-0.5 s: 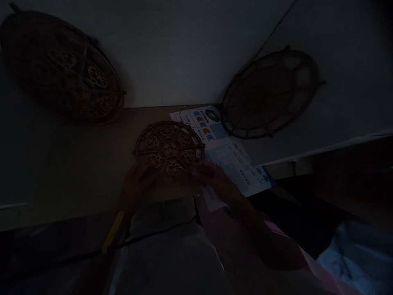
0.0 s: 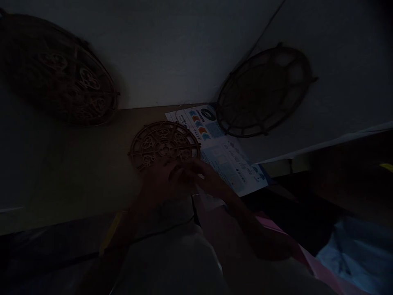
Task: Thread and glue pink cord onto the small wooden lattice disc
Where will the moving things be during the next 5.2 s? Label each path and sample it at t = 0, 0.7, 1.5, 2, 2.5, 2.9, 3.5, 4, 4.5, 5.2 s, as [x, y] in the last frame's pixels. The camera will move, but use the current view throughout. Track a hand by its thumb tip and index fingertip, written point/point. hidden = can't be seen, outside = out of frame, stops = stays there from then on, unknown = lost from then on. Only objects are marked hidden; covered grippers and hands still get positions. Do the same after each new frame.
right hand: [182, 170]/[179, 167] [185, 168]/[185, 174] [183, 167]/[183, 171] [183, 168]/[184, 173] [186, 168]/[184, 172] [186, 167]/[184, 172] [185, 165]/[181, 169] [184, 166]/[186, 173] [184, 165]/[182, 167] [184, 167]/[182, 162]

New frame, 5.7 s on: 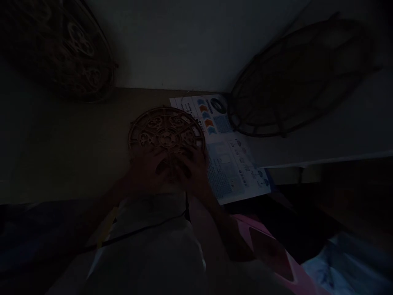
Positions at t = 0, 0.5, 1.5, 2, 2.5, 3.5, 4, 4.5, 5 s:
left hand: [169, 167]/[171, 160] [168, 168]/[170, 140] [165, 169]/[170, 141] [165, 170]/[171, 141] [172, 170]/[173, 140] [167, 158]/[170, 138] [170, 168]/[176, 165] [180, 174]/[178, 176] [180, 171]/[178, 173]
right hand: [177, 164]/[173, 153] [177, 164]/[172, 154] [180, 162]/[174, 152] [179, 164]/[173, 151] [187, 161]/[178, 150] [172, 190]/[167, 187] [184, 182]/[183, 176] [185, 179]/[185, 179] [183, 171]/[182, 175]

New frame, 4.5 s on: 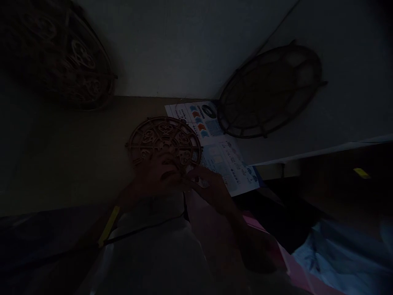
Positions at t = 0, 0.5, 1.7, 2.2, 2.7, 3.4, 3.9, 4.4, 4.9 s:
left hand: [179, 175]/[177, 177] [180, 172]/[177, 174] [173, 175]/[166, 150] [169, 173]/[166, 150] [170, 173]/[166, 150] [173, 170]/[177, 148] [166, 171]/[175, 147] [168, 173]/[176, 147] [170, 173]/[173, 148]
right hand: [185, 179]/[184, 179] [182, 172]/[181, 176] [182, 168]/[178, 173] [179, 169]/[178, 175] [180, 168]/[180, 169] [177, 167]/[177, 169] [178, 169]/[181, 172] [183, 161]/[178, 165] [182, 163]/[178, 165]

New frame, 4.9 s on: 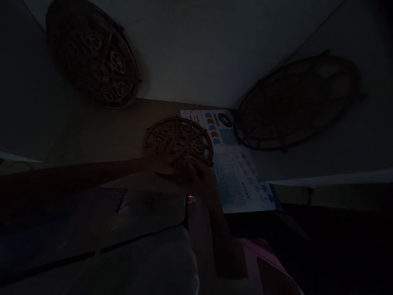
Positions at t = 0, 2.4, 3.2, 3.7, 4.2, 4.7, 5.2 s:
right hand: [188, 164]/[184, 166] [187, 166]/[183, 163] [201, 173]/[199, 164] [191, 175]/[190, 171] [202, 162]/[200, 163] [218, 176]/[221, 165] [190, 171]/[189, 173]

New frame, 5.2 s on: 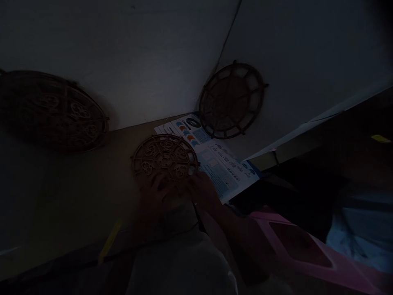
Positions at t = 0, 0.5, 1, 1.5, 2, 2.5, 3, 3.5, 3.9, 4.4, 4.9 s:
left hand: [170, 189]/[176, 183] [174, 191]/[177, 184] [173, 193]/[177, 182] [168, 193]/[174, 182] [149, 193]/[147, 175] [127, 198]/[124, 188] [137, 200]/[138, 196] [167, 192]/[166, 188] [159, 184]/[161, 183] [158, 182]/[162, 176] [156, 182]/[158, 175]
right hand: [186, 182]/[186, 184] [185, 180]/[182, 179] [196, 155]/[194, 153] [175, 142]/[176, 138] [184, 154]/[178, 143] [184, 172]/[183, 155] [182, 180]/[180, 164] [177, 177]/[169, 172] [177, 177]/[168, 171] [170, 178]/[161, 172] [165, 180]/[160, 180]

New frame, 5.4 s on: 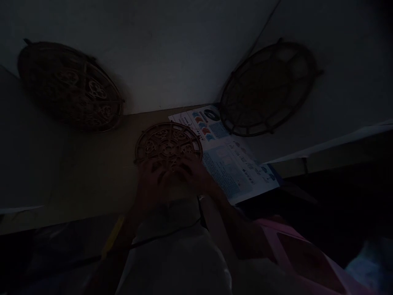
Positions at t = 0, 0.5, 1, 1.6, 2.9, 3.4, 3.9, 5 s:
right hand: [176, 166]/[174, 168] [181, 165]/[172, 161] [177, 170]/[172, 170] [187, 167]/[183, 154] [170, 170]/[170, 170] stops

